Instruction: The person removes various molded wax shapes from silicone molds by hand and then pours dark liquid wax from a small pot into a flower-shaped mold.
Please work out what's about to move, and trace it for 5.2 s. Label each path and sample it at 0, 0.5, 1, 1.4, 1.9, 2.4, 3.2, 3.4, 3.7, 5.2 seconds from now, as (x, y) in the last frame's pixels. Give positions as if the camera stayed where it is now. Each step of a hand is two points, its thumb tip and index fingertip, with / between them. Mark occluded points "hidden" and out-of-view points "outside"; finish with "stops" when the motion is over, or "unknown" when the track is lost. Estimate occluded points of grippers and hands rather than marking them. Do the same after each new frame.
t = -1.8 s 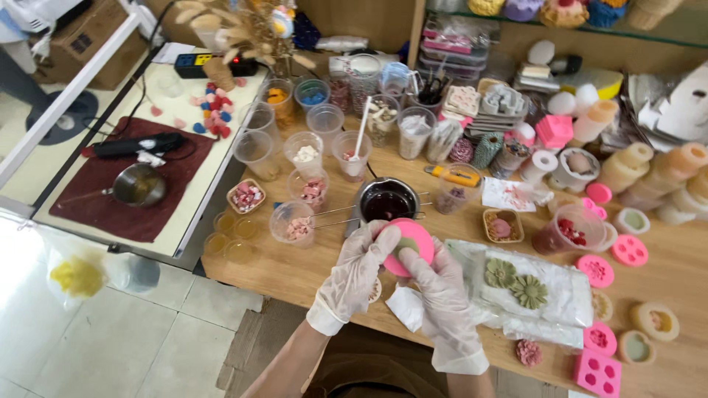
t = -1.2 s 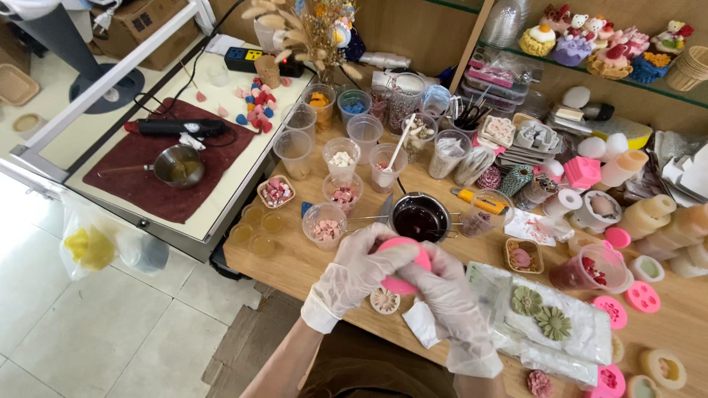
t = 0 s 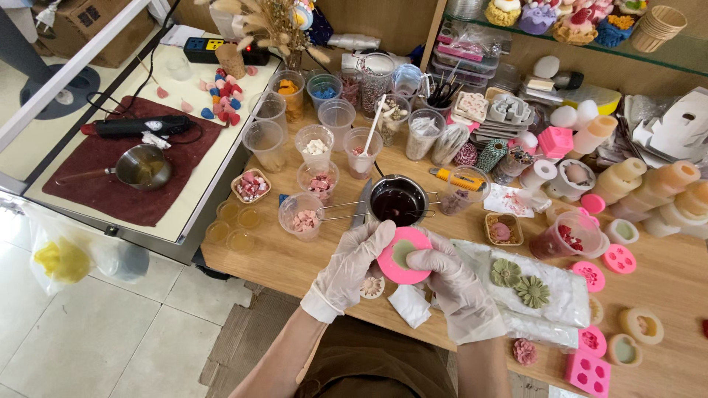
round pink silicone mold: (405, 255) (405, 272) (400, 232) (407, 259) (404, 256) (393, 243) (378, 256) (383, 264) (381, 266) (365, 239)
green wax succulent: (404, 254) (403, 270) (399, 231) (406, 256) (402, 254) (392, 242) (379, 252) (385, 260) (384, 262) (362, 237)
left hand: (388, 227)/(401, 236) (403, 244)/(407, 262) (378, 207)/(391, 222) (394, 224)/(409, 246) (398, 224)/(400, 237) (376, 220)/(388, 225) (363, 216)/(374, 227) (373, 229)/(384, 240) (363, 230)/(384, 238) (356, 209)/(377, 224)
right hand: (414, 257)/(396, 235) (414, 267)/(396, 253) (400, 246)/(395, 229) (417, 256)/(402, 250) (405, 264)/(399, 236) (412, 241)/(403, 237) (402, 229)/(385, 233) (396, 230)/(383, 241) (408, 228)/(391, 235) (388, 234)/(383, 241)

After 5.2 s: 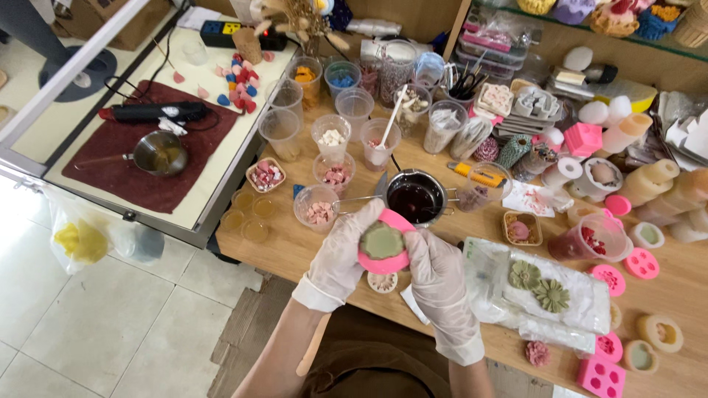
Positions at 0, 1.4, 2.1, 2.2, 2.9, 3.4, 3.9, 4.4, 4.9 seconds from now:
round pink silicone mold: (385, 243) (389, 227) (384, 224) (390, 218) (382, 221) (374, 213) (412, 235) (458, 253) (336, 257)
green wax succulent: (382, 241) (385, 227) (379, 227) (388, 227) (393, 233) (412, 237) (603, 298) (577, 308) (580, 307)
left hand: (377, 212)/(398, 228) (351, 203)/(386, 211) (350, 214)/(374, 208) (353, 215)/(377, 205) (365, 207)/(378, 202) (356, 200)/(369, 192) (382, 211)/(416, 216) (434, 224)/(456, 226) (332, 248)/(337, 241)
right hand: (410, 239)/(402, 245) (424, 230)/(406, 224) (406, 227)/(403, 204) (420, 225)/(424, 195) (375, 250)/(405, 204) (425, 247)/(410, 210) (607, 300)/(612, 286) (588, 308)/(602, 297) (588, 274)/(594, 264)

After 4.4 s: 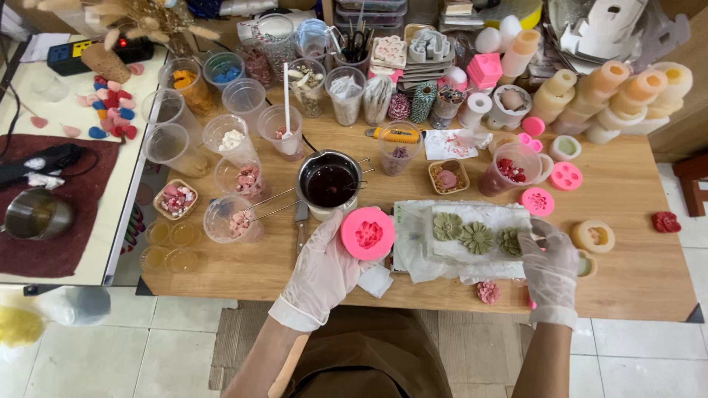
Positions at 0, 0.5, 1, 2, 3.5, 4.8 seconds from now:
round pink silicone mold: (367, 233) (265, 268) (282, 258) (360, 245) (425, 243) (461, 218)
left hand: (334, 212)/(360, 205) (255, 261)/(263, 249) (278, 253)/(277, 246) (346, 239)/(348, 228) (416, 236)/(415, 227) (469, 231)/(450, 183)
right hand: (523, 237)/(534, 222) (509, 208)/(513, 197) (424, 208)/(423, 197) (441, 240)/(463, 194) (648, 249)/(639, 258) (585, 242)/(609, 242)

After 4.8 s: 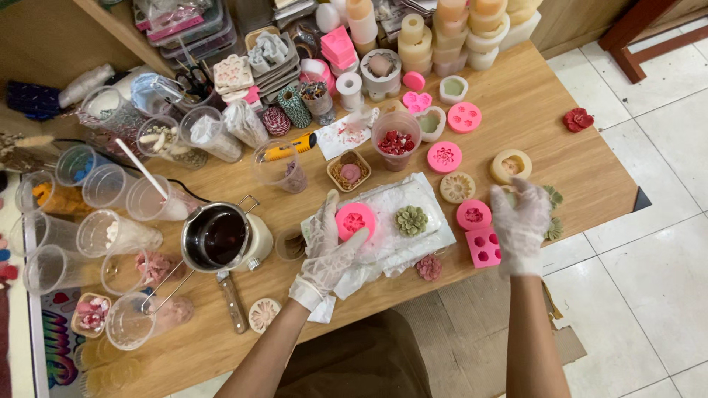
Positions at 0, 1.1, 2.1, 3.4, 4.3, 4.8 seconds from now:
beige heart silicone mold: (504, 198) (504, 198) (323, 249) (255, 281) (229, 294) (243, 287)
green floral wax heart: (504, 204) (504, 204) (315, 254) (218, 309) (188, 354) (205, 336)
left hand: (365, 234)/(332, 192) (372, 249)/(345, 202) (318, 271)/(318, 250) (165, 300)/(206, 281) (141, 293)/(180, 296) (191, 306)/(210, 292)
right hand: (488, 189)/(512, 177) (500, 221)/(530, 207) (324, 250)/(328, 244) (227, 281)/(225, 278) (197, 305)/(202, 301) (209, 292)/(212, 282)

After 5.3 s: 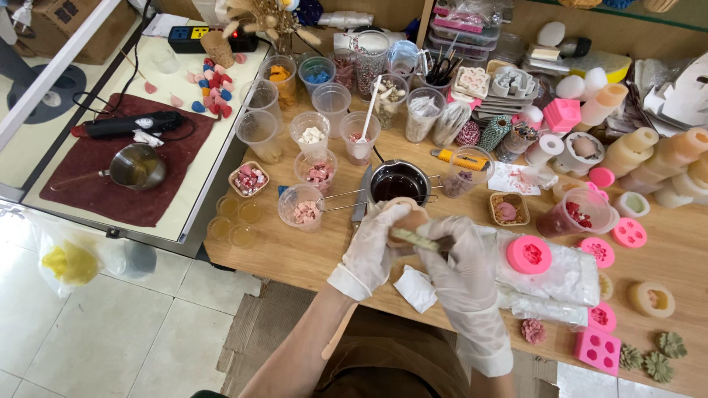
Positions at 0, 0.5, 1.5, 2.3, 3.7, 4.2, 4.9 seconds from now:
round pink silicone mold: (529, 254) (529, 254) (529, 254) (529, 254) (529, 254) (521, 250) (320, 274)
beige heart silicone mold: (405, 223) (402, 236) (457, 249) (554, 276) hidden hidden (560, 259)
green floral wax heart: (415, 240) (611, 279) (644, 340) (630, 326) stops
left hand: (400, 208)/(409, 205) (385, 208)/(417, 212) (451, 219)/(475, 236) (472, 259)/(496, 274) (364, 216)/(359, 186) (367, 219)/(359, 189) (305, 274)/(303, 266)
right hand: (418, 248)/(429, 236) (634, 279)/(648, 267) (639, 340)/(654, 340) (531, 283)/(566, 257) (509, 264)/(556, 223) (503, 268)/(544, 224) (320, 294)/(321, 235)

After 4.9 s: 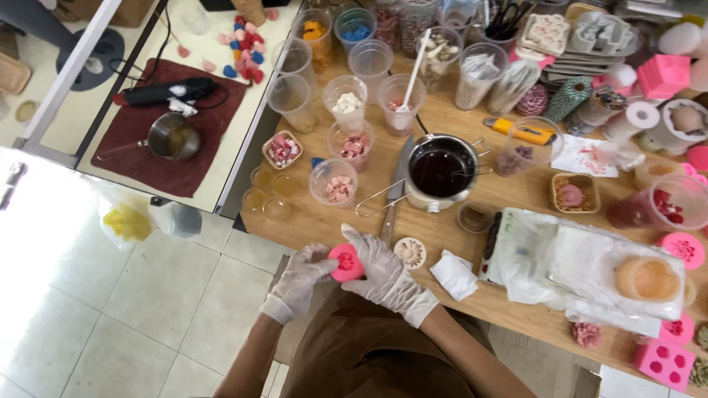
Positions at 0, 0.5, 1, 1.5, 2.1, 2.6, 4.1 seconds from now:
round pink silicone mold: (345, 262) (315, 231) (309, 236) stops
beige heart silicone mold: (647, 280) (647, 280) (647, 280) (670, 292) outside stops
cream flower silicone mold: (409, 253) (399, 252) (552, 262) (600, 281) stops
small steel melting pot: (441, 168) (441, 168) (441, 168) (440, 172) (509, 184) (619, 232) (620, 231)
small metal spoon: (469, 174) (469, 174) hidden hidden hidden (630, 223) (626, 236)
left hand: (330, 262)/(328, 251) (314, 233)/(303, 232) (400, 219)/(379, 169) (403, 204)/(389, 192) (456, 222)/(435, 215) (535, 261)/(508, 244) (541, 253)/(520, 237)
right hand: (343, 288)/(346, 226) (398, 272)/(402, 228) (531, 278)/(585, 236) (607, 293)/(679, 271) (682, 272)/(696, 254) (699, 248)/(701, 261) outside

